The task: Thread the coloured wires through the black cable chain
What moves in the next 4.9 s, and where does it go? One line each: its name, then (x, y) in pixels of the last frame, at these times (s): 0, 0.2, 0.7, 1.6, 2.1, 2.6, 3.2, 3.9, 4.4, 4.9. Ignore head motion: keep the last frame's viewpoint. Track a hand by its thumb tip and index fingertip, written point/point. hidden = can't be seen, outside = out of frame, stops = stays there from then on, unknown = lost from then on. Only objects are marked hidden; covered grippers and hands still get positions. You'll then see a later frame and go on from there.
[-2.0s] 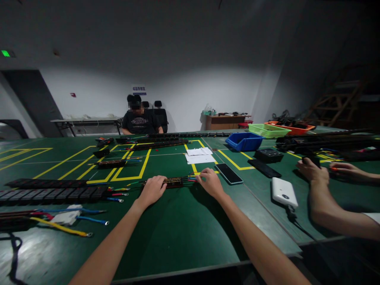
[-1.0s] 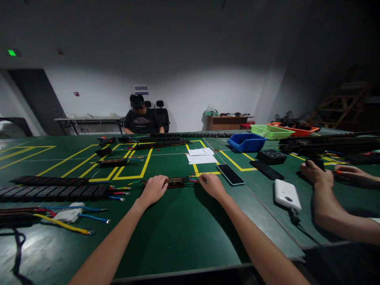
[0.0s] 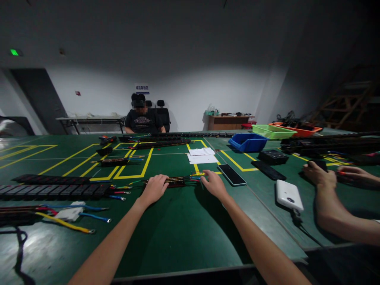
left hand: (169, 183)/(170, 180) (168, 183)/(170, 179) (167, 186)/(171, 172) (169, 186)/(170, 180) (169, 187)/(172, 180) (176, 189)/(173, 177) stops
right hand: (202, 177)/(202, 172) (203, 178)/(201, 174) (202, 180)/(203, 178) (202, 182)/(199, 181) (198, 180)/(198, 182) (198, 181)/(199, 180) (201, 181)/(201, 177) stops

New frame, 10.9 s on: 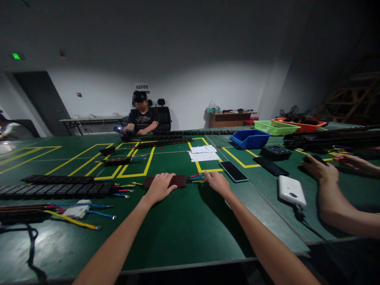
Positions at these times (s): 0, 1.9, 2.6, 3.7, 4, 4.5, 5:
right hand: (206, 172)/(207, 181) (207, 171)/(205, 175) (206, 171)/(205, 173) (203, 171)/(201, 175) stops

